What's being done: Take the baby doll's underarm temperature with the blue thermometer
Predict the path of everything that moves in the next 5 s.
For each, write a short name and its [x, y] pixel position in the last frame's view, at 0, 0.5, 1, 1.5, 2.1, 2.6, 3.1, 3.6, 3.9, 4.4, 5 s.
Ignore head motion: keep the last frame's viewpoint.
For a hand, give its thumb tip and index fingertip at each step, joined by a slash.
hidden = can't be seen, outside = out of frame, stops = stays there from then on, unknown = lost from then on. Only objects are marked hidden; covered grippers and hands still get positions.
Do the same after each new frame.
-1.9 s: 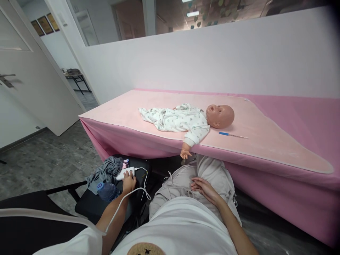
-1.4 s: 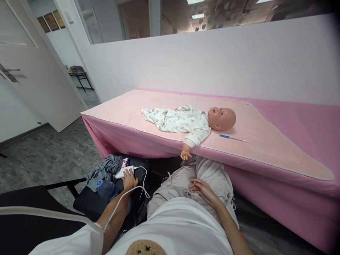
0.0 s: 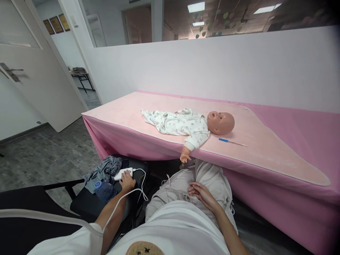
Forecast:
left hand: [133, 178]/[128, 170] [131, 178]/[130, 168] [132, 173]/[130, 168] [132, 175]/[129, 172] [131, 175]/[128, 174] [131, 176]/[129, 174] [129, 170]/[121, 171] stops

